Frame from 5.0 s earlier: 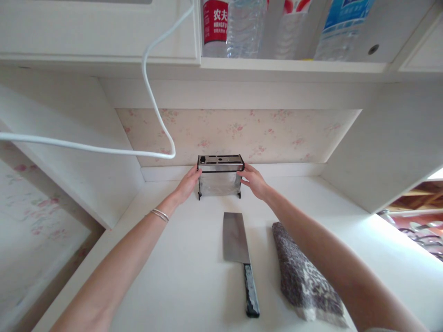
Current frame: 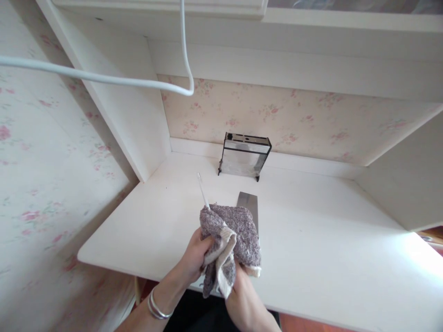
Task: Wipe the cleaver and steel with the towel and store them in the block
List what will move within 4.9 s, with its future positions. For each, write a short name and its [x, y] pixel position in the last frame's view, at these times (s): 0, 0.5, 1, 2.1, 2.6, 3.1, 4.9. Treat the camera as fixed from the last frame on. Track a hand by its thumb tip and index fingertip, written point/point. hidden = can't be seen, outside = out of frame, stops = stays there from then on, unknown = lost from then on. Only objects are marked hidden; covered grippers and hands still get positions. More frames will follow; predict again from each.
honing steel with black handle: [206, 203] [216, 263] [240, 238] [260, 237] [210, 247] [239, 244] [228, 228]
brown and cream patterned towel: [230, 244] [213, 230] [196, 217] [188, 205] [208, 216] [147, 201] [267, 238]
right hand: [214, 269]/[209, 250] [223, 280]/[216, 279] [233, 262]/[232, 246] [272, 258]/[256, 254] [224, 249]/[211, 269] [250, 262]/[239, 253] [282, 258]/[260, 246]

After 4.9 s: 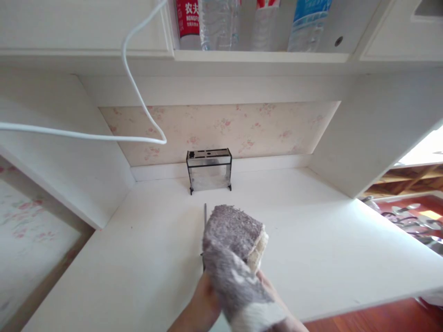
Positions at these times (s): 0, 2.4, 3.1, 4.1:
brown and cream patterned towel: [234, 258] [294, 243] stops
right hand: [251, 275]/[233, 267] [253, 255]/[249, 248] [241, 245]/[237, 244] [241, 251]/[236, 250]

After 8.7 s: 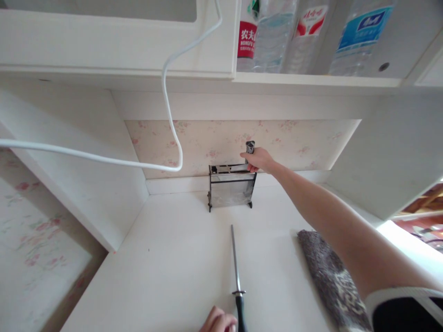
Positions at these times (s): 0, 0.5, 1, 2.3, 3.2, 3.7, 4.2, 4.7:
honing steel with black handle: [238, 288] [238, 288] [238, 288] [237, 166] [227, 136] [231, 149] [235, 158] [233, 164]
right hand: [241, 155]/[246, 164] [239, 163]/[244, 171] [256, 188]/[258, 177] [282, 261]/[276, 265] stops

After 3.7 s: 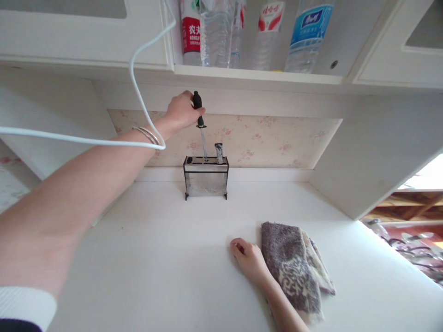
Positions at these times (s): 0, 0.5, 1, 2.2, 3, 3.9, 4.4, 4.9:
steel cleaver with dark handle: [219, 155] [219, 155] [219, 155] [219, 155] [273, 153] [294, 157] stops
honing steel with black handle: [199, 140] [206, 150] [206, 155] [206, 156] [256, 155] [278, 158] stops
brown and cream patterned towel: [295, 267] [295, 267] [295, 267] [295, 267] [295, 267] [295, 267] [305, 264] [332, 253]
metal knife block with black frame: [206, 177] [206, 177] [206, 177] [205, 177] [253, 178] [272, 177] [268, 179] [268, 179]
right hand: [235, 245]/[231, 248] [235, 244]/[231, 248] [234, 243]/[231, 247] [224, 169]/[232, 165] [272, 168]/[274, 164] [297, 177]/[301, 171] [267, 252]/[270, 235] [294, 243]/[294, 227]

